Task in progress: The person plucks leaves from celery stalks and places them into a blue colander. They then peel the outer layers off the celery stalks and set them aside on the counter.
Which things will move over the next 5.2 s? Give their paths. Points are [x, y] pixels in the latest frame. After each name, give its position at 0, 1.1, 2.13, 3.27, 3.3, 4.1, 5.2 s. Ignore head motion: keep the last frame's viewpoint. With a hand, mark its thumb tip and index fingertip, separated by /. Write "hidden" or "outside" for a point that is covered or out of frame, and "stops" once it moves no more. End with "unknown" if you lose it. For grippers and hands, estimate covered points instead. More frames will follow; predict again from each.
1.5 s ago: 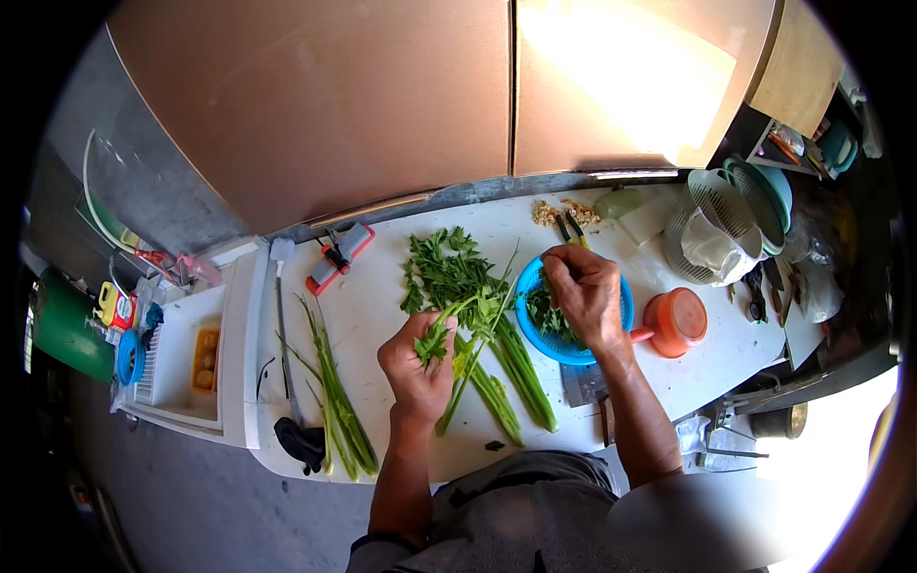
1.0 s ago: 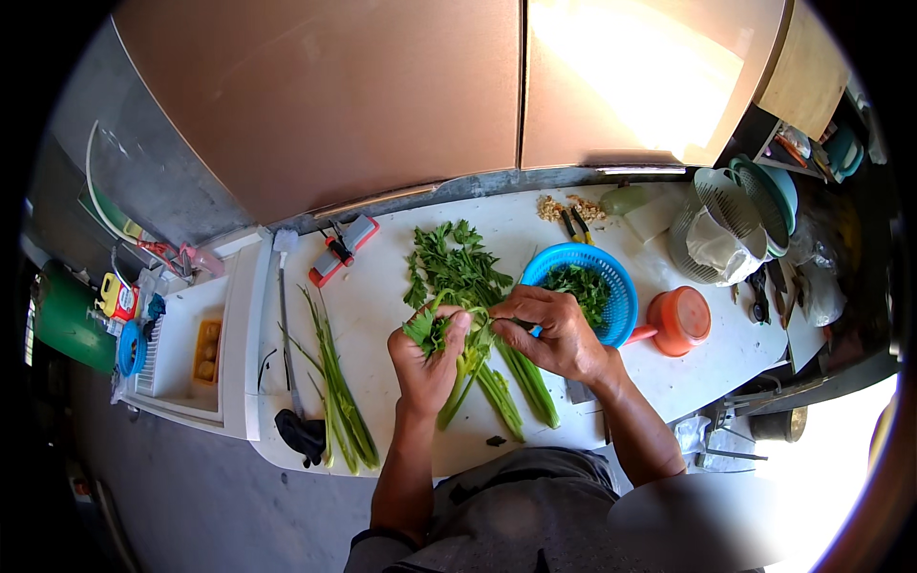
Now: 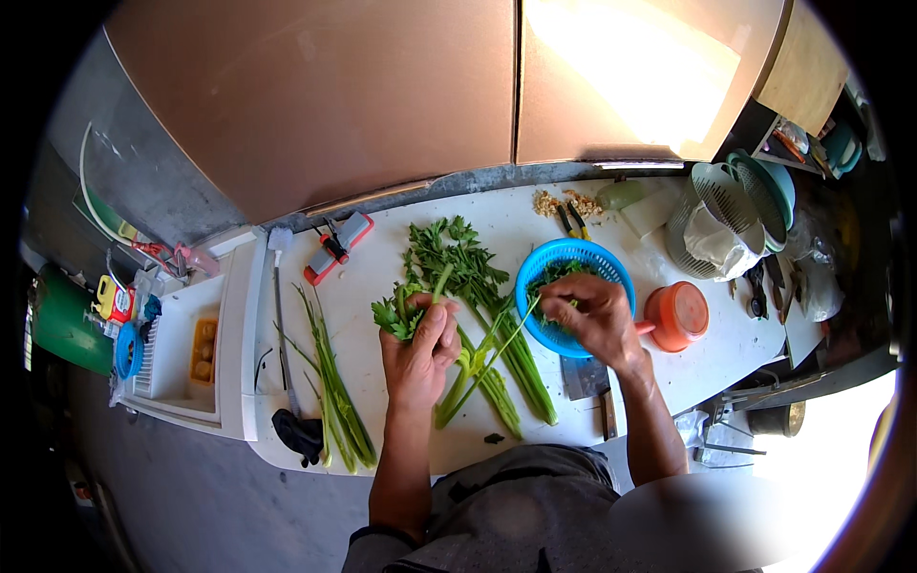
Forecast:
celery stalk cluster with few leaves: [473, 358] [463, 374] [463, 374] [449, 386] [448, 386] [468, 390] [488, 380]
left hand: [434, 305]/[448, 307] [455, 330]/[453, 328] [438, 328]/[441, 331] [395, 347]/[396, 361] [396, 347]/[396, 360] [452, 346]/[446, 350] [478, 332]/[480, 326]
right hand: [546, 315]/[546, 296] [462, 340]/[464, 337] [460, 338]/[450, 322] [529, 294]/[533, 274] [513, 304]/[518, 285] [471, 351]/[462, 327] [491, 334]/[492, 320]

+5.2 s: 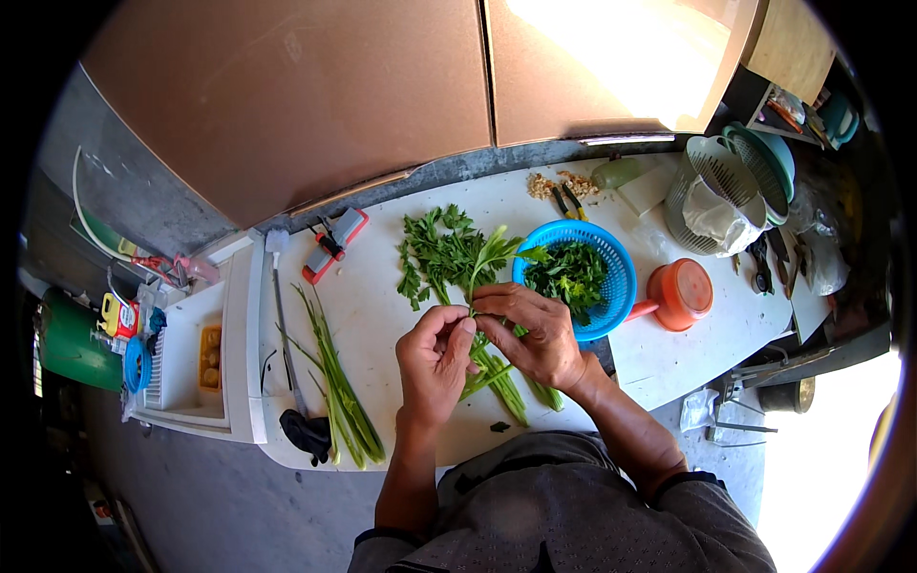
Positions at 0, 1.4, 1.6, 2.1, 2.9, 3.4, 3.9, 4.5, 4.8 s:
celery stalk cluster with few leaves: [483, 370] [479, 366] [454, 376] [447, 381] [489, 358] [453, 345] [452, 347] [466, 324] [467, 328]
left hand: [470, 321]/[472, 315] [459, 329]/[463, 336] [401, 329]/[412, 330] [329, 298]/[339, 287] [453, 399]/[443, 393] [437, 396]/[448, 390] [442, 389]/[453, 381] [454, 391]/[441, 393] [462, 389]/[442, 393]
right hand: [483, 322]/[483, 309] [518, 272]/[516, 274] [593, 228]/[586, 232] [553, 336]/[553, 340] [553, 351]/[554, 331] [511, 367]/[505, 354] [467, 367]/[463, 359] [504, 302]/[509, 288] [471, 335]/[467, 317]

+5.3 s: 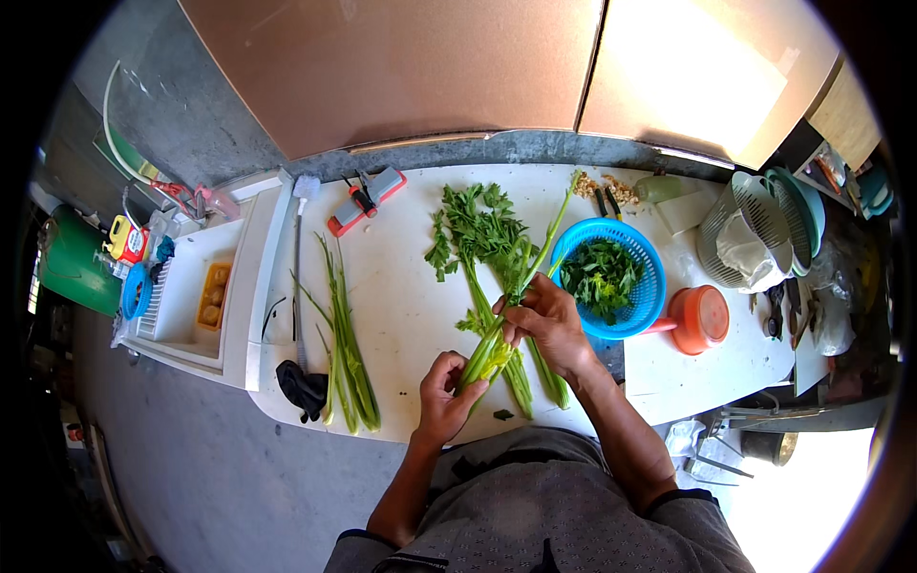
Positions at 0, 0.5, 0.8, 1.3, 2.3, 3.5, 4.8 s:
celery stalk cluster with few leaves: [509, 315] [490, 320] [480, 325] [479, 315] [479, 317] [351, 334] [351, 334]
large leafy celery bunch: [519, 269] [519, 269] [519, 269] [519, 269] [525, 293] [465, 266] [463, 280]
left hand: [482, 379]/[468, 375] [493, 342]/[490, 345] [480, 336]/[482, 345] [470, 341]/[471, 354] [449, 372]/[441, 362] [477, 298]/[484, 283] [489, 303]/[489, 298]
right hand: [509, 308]/[509, 286] [492, 322]/[500, 293] [509, 344]/[506, 331] [532, 301]/[533, 296] [551, 380]/[563, 362] [529, 388]/[540, 367] [545, 316]/[547, 301]

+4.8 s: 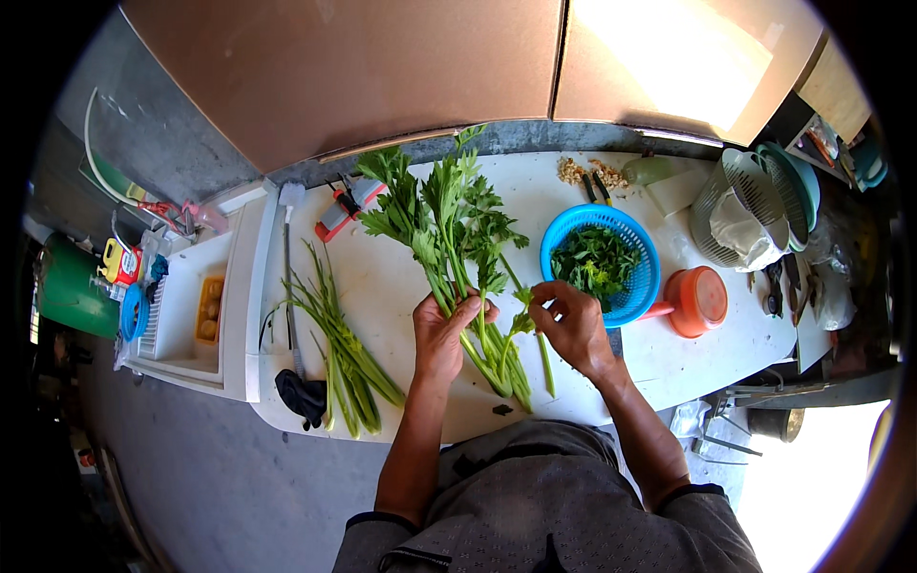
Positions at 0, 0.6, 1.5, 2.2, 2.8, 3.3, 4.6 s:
left hand: [476, 301]/[477, 296] [490, 313]/[483, 310] [481, 309]/[479, 305] [473, 306]/[470, 303] [484, 305]/[478, 299] [474, 309]/[468, 307] [454, 309]/[464, 283]
right hand: [535, 310]/[537, 294] [489, 308]/[490, 267] [487, 303]/[492, 307] [488, 321]/[489, 309] [497, 304]/[501, 296] [556, 264]/[558, 259] [575, 260]/[579, 245]

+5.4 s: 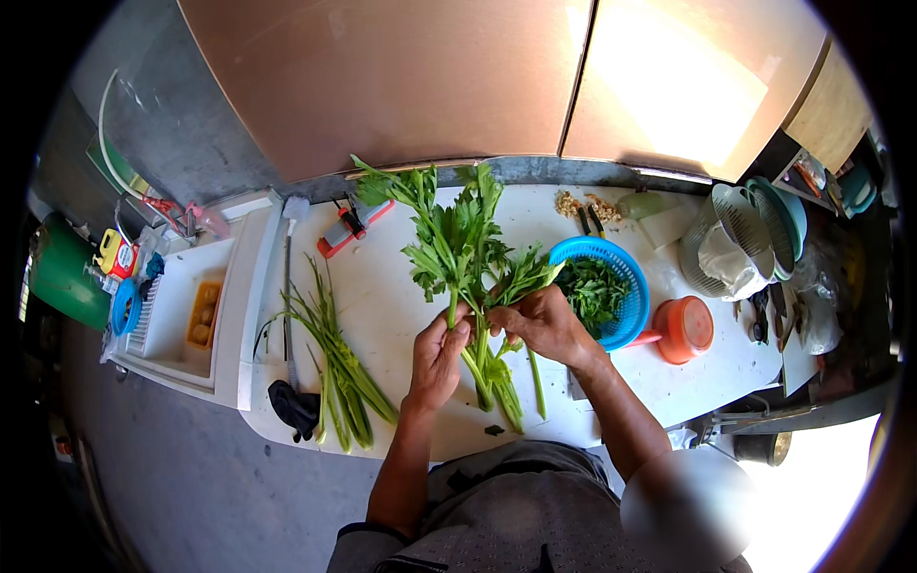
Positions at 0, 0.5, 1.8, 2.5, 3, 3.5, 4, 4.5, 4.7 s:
large leafy celery bunch: [461, 294] [451, 295] [476, 300] [463, 299] [478, 304] [489, 300] [513, 290] [487, 293] [480, 300]
left hand: [466, 322]/[479, 309] [471, 313]/[462, 304] [492, 323]/[497, 324] [484, 321]/[480, 326] [497, 333]/[497, 331] [509, 336]/[507, 343] [534, 329]/[528, 324] [504, 320]/[503, 323] [499, 319]/[497, 324]
right hand: [493, 314]/[490, 323] [497, 304]/[493, 298] [504, 309]/[508, 315] [520, 325]/[520, 315] [521, 343]/[505, 326] [575, 301]/[569, 288] [527, 303]/[534, 307] [529, 316]/[529, 324] [540, 334]/[538, 329]

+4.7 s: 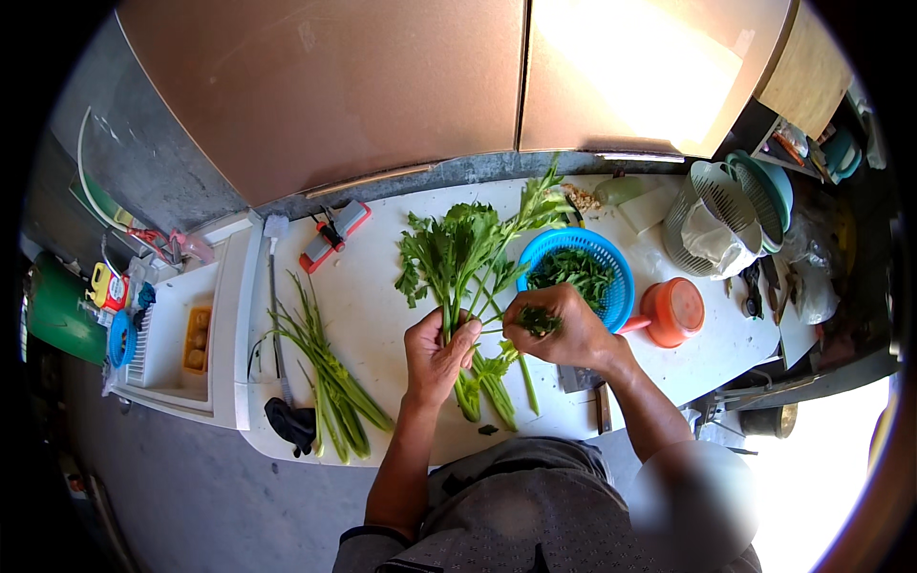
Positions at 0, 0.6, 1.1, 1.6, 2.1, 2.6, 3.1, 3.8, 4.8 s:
large leafy celery bunch: [453, 304] [459, 302] [454, 299] [467, 299] [486, 287] [472, 288] [476, 281] [465, 282] [466, 283]
left hand: [474, 321]/[473, 326] [483, 318]/[483, 325] [479, 319]/[477, 325] [491, 328]/[487, 337] [500, 314]/[500, 319] [496, 309]/[493, 302] [498, 291]/[489, 289] [483, 289]/[475, 283] [488, 291]/[483, 286]
right hand: [516, 332]/[514, 328] [544, 299]/[544, 293] [592, 279]/[592, 259] [525, 319]/[520, 313] [537, 315]/[511, 291] [514, 290]/[503, 274] [515, 285]/[513, 274] [497, 293]/[500, 286] [558, 265]/[563, 255]

